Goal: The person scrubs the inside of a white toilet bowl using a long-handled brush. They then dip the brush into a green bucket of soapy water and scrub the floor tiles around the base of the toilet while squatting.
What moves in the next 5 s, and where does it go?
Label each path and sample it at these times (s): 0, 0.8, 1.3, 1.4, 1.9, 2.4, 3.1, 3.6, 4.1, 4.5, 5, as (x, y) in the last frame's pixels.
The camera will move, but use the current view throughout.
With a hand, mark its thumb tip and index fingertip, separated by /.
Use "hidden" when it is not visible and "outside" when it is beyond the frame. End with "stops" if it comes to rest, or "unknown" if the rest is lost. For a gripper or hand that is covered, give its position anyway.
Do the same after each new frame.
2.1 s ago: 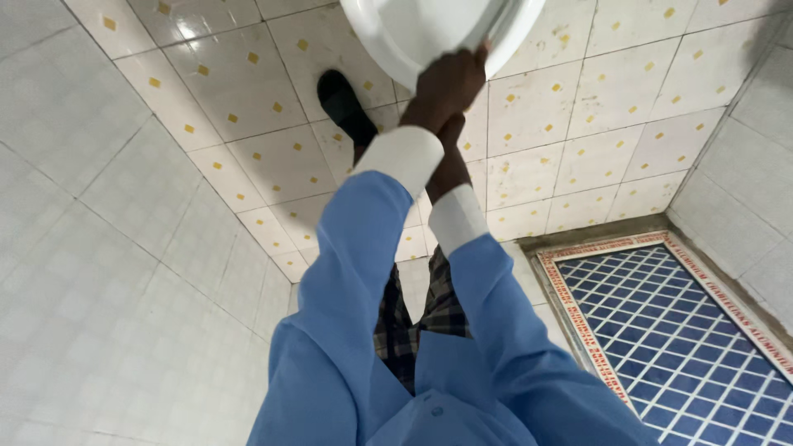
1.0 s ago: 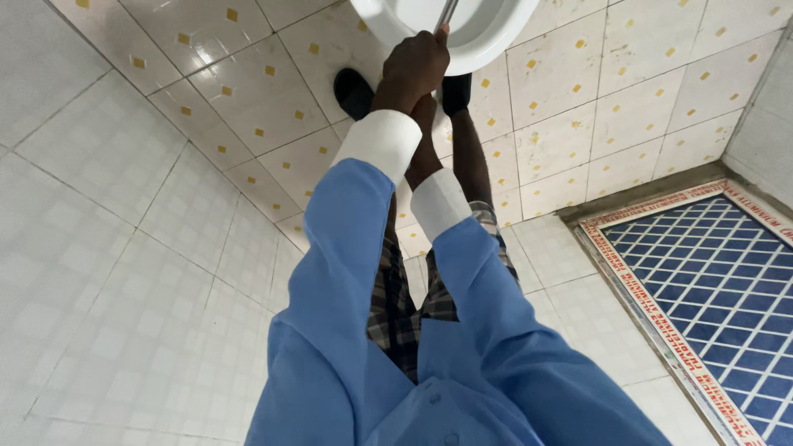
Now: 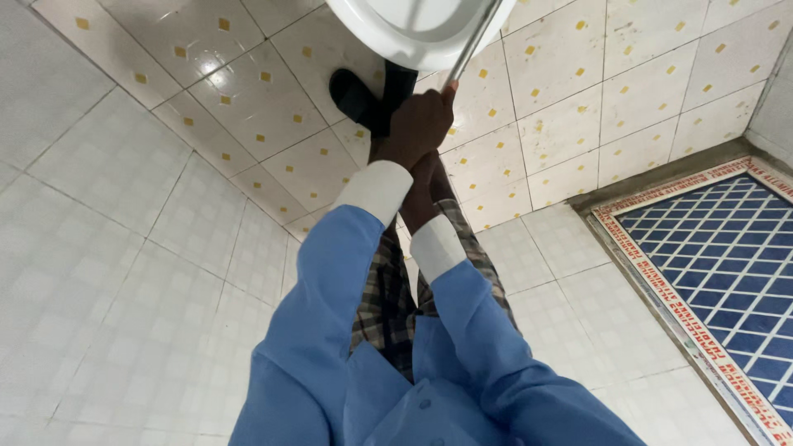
toilet brush with metal shaft and pink grip: (466, 56) (473, 54) (464, 44) (465, 69) (450, 2) (478, 96) (482, 114) (477, 129) (482, 119) (450, 151) (474, 119)
left hand: (452, 86)/(435, 116) (443, 110)/(449, 83) (429, 106)/(441, 71) (429, 130)/(441, 98) (435, 49)/(425, 36) (437, 143)/(448, 124) (463, 131)/(437, 151) (462, 145)/(440, 163) (473, 135)/(446, 153) (434, 182)/(417, 181) (461, 144)/(439, 166)
right hand: (403, 145)/(407, 138) (404, 144)/(406, 139) (397, 135)/(397, 132) (393, 155)/(393, 151) (389, 92)/(388, 91) (401, 132)/(398, 130) (396, 156)/(390, 155) (387, 177)/(377, 177) (399, 164)/(389, 164) (385, 207)/(375, 206) (414, 178)/(406, 177)

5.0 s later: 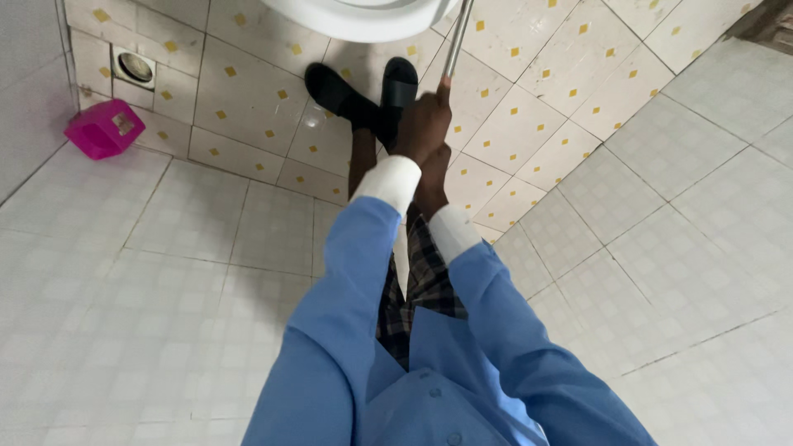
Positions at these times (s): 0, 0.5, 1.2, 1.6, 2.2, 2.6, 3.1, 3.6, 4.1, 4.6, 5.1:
toilet brush with metal shaft and pink grip: (455, 47) (426, 77) (420, 107) (375, 90) (365, 98) (361, 98) (319, 54) (325, 69) (328, 72) (326, 54) (313, 7)
left hand: (444, 84)/(439, 117) (432, 118)/(427, 144) (440, 150)/(427, 139) (393, 128)/(411, 153) (380, 130)/(401, 154) (379, 126)/(399, 150) (332, 84)/(363, 108) (330, 98)/(366, 121) (337, 110)/(367, 129) (332, 81)/(364, 111) (314, 30)/(348, 67)
right hand: (418, 141)/(410, 142) (409, 171)/(410, 176) (418, 196)/(425, 197) (407, 175)/(412, 182) (403, 168)/(409, 170) (399, 166)/(408, 165) (356, 125)/(372, 123) (366, 153)/(381, 135) (370, 157)/(384, 155) (354, 137)/(366, 121) (337, 87)/(346, 77)

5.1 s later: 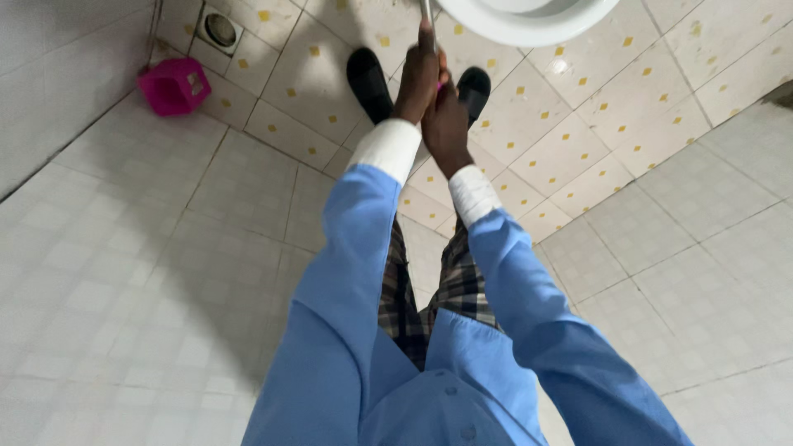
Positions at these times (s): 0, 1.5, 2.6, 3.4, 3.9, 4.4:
toilet brush with metal shaft and pink grip: (426, 12) (419, 35) outside outside (442, 2) (431, 1)
left hand: (423, 33)/(441, 72) (418, 56)/(427, 102) (439, 13)/outside (445, 40)/(434, 32) (445, 60)/(437, 18) (436, 57)/(424, 31)
right hand: (431, 89)/(437, 82) (426, 122)/(424, 122) (424, 55)/(415, 60) (430, 78)/(418, 78) (426, 89)/(426, 91) (425, 92)/(413, 89)

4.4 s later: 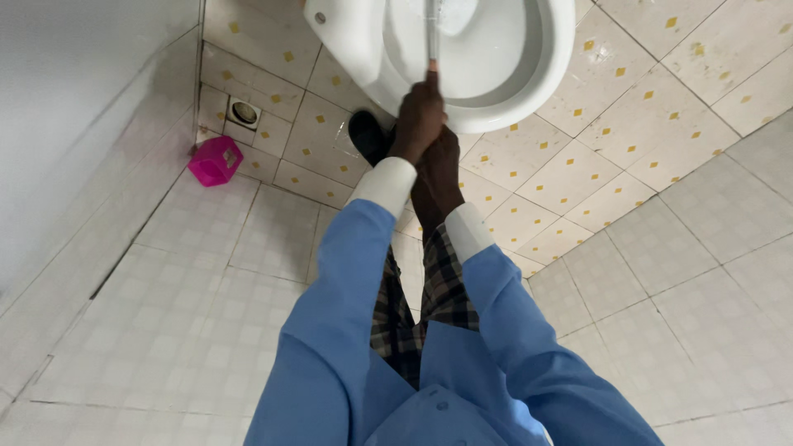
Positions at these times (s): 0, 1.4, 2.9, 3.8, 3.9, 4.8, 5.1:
toilet brush with metal shaft and pink grip: (434, 47) (522, 136) hidden hidden hidden hidden hidden
left hand: (441, 95)/(429, 71) (486, 171)/(470, 168) outside unknown
right hand: (428, 131)/(417, 128) (447, 191)/(425, 187) outside/(733, 353) unknown

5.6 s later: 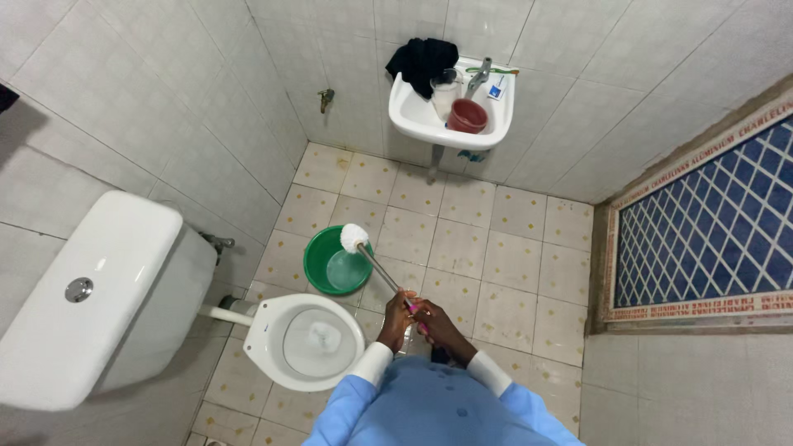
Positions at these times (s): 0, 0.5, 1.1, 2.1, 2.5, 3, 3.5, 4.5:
toilet brush with metal shaft and pink grip: (387, 278) (401, 262) (395, 287) (400, 255) (400, 261) (397, 250) (397, 264) (396, 256)
left hand: (400, 287)/(415, 293) (424, 274)/(427, 278) (416, 290)/(416, 287) (413, 254)/(421, 252) (404, 254)/(413, 260) (407, 251)/(415, 249) (401, 262)/(412, 262) (399, 257)/(398, 259)
right hand: (416, 312)/(412, 312) (435, 288)/(428, 283) (424, 303)/(418, 297) (418, 249)/(417, 249) (411, 256)/(411, 254) (407, 252)/(409, 250) (410, 260)/(411, 260) (408, 258)/(409, 259)

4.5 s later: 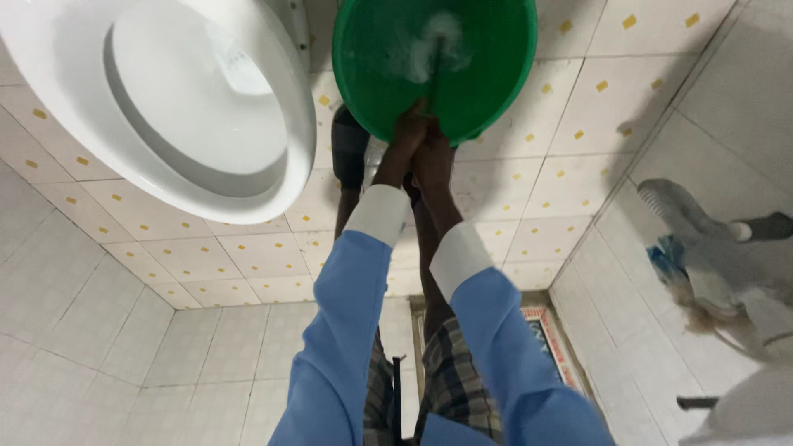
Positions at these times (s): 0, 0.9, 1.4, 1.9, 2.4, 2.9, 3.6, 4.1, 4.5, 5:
toilet brush with metal shaft and pink grip: (432, 82) (447, 87) (410, 79) (437, 98) (443, 74) (442, 80) (428, 86) (425, 80) (423, 80) (405, 132)
left hand: (429, 95)/(427, 77) (438, 115)/(441, 89) (432, 115)/(425, 86) (438, 117)/(432, 89) (446, 96)/(437, 74) (446, 103)/(449, 96) (438, 107)/(442, 112) (428, 99)/(434, 102) (426, 102)/(409, 86) (432, 157)/(432, 156)
right hand: (421, 132)/(420, 121) (434, 135)/(435, 122) (431, 131)/(422, 114) (437, 144)/(429, 129) (451, 130)/(451, 102) (444, 118)/(442, 99) (435, 128)/(434, 117) (430, 116)/(426, 118) (424, 116)/(422, 122) (438, 180)/(420, 190)

